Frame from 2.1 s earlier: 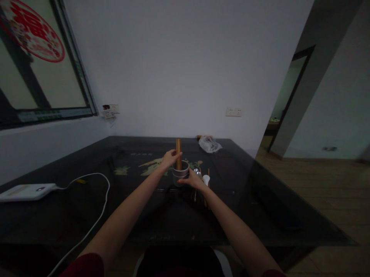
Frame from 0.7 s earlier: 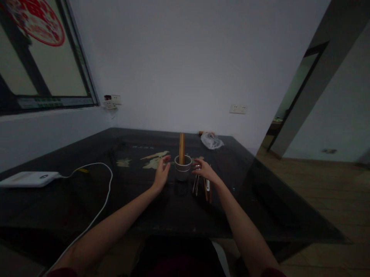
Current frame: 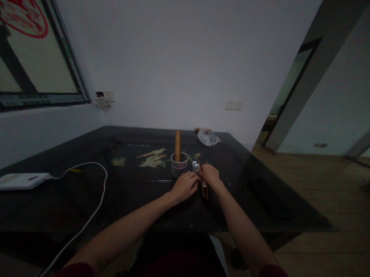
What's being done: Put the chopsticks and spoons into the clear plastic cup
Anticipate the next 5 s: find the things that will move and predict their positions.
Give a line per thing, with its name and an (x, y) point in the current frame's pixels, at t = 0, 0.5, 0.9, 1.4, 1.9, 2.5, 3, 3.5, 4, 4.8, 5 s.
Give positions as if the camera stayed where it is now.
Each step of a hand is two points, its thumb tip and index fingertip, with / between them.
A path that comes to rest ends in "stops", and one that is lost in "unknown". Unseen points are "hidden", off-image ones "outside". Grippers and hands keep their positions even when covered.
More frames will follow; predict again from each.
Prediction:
brown wooden chopsticks: (205, 185) (204, 187) (204, 182) (210, 180) (210, 180) (210, 181) (212, 173) (199, 167) (199, 165) (204, 161) (203, 163)
left hand: (198, 185)/(202, 184) (196, 187)/(198, 183) (196, 187)/(198, 183) (198, 189)/(203, 184) (205, 194)/(210, 185) (205, 194)/(209, 186) (205, 193)/(210, 186) (200, 178)/(202, 177) (201, 178)/(199, 178) (203, 183)/(203, 180) (202, 182)/(203, 179)
right hand: (200, 172)/(201, 172) (199, 173)/(202, 172) (202, 171)/(204, 170) (210, 173)/(214, 171) (210, 176)/(212, 173) (208, 175)/(211, 172) (211, 175)/(215, 171) (197, 165)/(199, 166) (197, 160)/(198, 158) (204, 159)/(203, 157) (202, 161)/(203, 160)

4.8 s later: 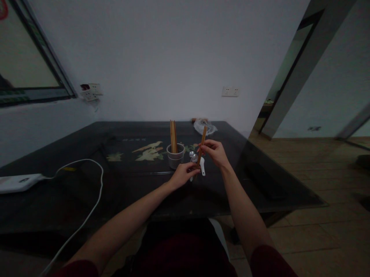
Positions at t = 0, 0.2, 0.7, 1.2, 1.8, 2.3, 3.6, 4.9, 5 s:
brown wooden chopsticks: (201, 149) (200, 152) (199, 153) (199, 153) (199, 152) (200, 150) (181, 137) stops
left hand: (200, 171)/(201, 168) (200, 171)/(201, 167) (199, 171)/(201, 170) (196, 167)/(197, 157) (174, 157)/(164, 143) (179, 162)/(171, 147) (180, 162)/(175, 151) stops
right hand: (200, 147)/(199, 146) (199, 150)/(199, 149) (197, 153)/(198, 151) (198, 152)/(199, 152) (198, 149)/(200, 150) (203, 138)/(203, 140) (178, 133)/(179, 133) (176, 139)/(178, 138) (176, 139)/(178, 138)

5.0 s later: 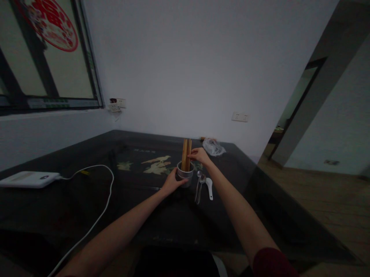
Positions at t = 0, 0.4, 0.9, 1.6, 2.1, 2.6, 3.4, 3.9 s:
left hand: (187, 180)/(183, 168) (188, 180)/(183, 168) (187, 180)/(183, 168) (186, 180)/(182, 166) (183, 173)/(177, 159) (181, 168)/(183, 166) (203, 188)/(202, 187) (203, 193)/(202, 187)
right hand: (186, 157)/(189, 155) (187, 157)/(189, 156) (188, 156)/(189, 154) (211, 173)/(210, 175) (210, 175)/(209, 176) (211, 175)/(209, 178) unknown

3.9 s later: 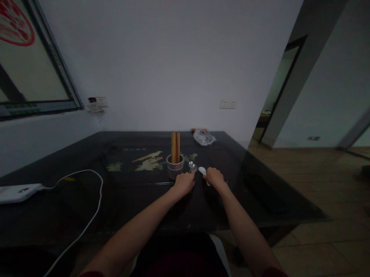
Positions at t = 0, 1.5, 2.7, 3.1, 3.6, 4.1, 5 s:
white ceramic soup spoon: hidden (194, 166) (169, 149) (171, 152) (171, 154) (174, 159) (173, 161)
left hand: (194, 182)/(193, 177) (188, 158)/(185, 164) (165, 147)/(164, 150) (166, 148)/(166, 151) (166, 147)/(164, 152) (171, 155)/(169, 159) (173, 156)/(171, 155)

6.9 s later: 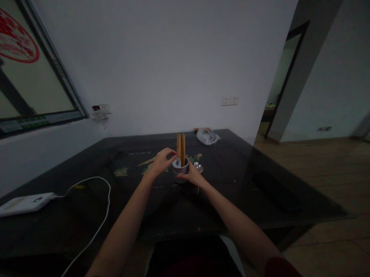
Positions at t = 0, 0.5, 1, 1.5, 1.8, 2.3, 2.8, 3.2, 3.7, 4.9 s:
metal spoon: (200, 172) (200, 172) (200, 172) (200, 172) (200, 172) (198, 176) (199, 176) (199, 172) (192, 170) (193, 157)
left hand: (176, 156)/(177, 155) (168, 162)/(169, 160) (166, 161)/(167, 158) (167, 160)/(168, 158) (183, 178)/(187, 175) (196, 194)/(200, 193) (195, 194)/(198, 193) (191, 184)/(191, 187) (192, 186)/(187, 191) (184, 177)/(183, 181)
right hand: (177, 177)/(183, 158) (177, 177)/(183, 157) (183, 176)/(187, 156) (200, 164)/(201, 159) (203, 168)/(205, 167) (202, 169)/(205, 169) (202, 168)/(204, 168) (205, 164)/(205, 166) (198, 162)/(200, 164) (194, 159)/(194, 159)

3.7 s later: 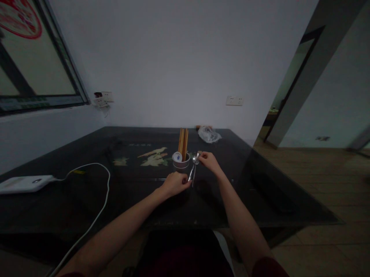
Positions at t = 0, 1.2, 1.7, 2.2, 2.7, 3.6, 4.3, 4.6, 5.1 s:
metal spoon: (194, 165) (192, 151) (196, 145) (180, 150) (179, 153) (184, 153) stops
left hand: (191, 181)/(186, 185) (185, 172)/(183, 176) (182, 168)/(175, 152) (182, 172)/(179, 157) stops
right hand: (199, 158)/(200, 160) (196, 155)/(196, 155) (205, 146)/(204, 145) (193, 151)/(192, 155) (187, 155)/(188, 159) (189, 155)/(188, 156) (191, 154)/(190, 158) (191, 154)/(192, 156) (190, 154)/(192, 155)

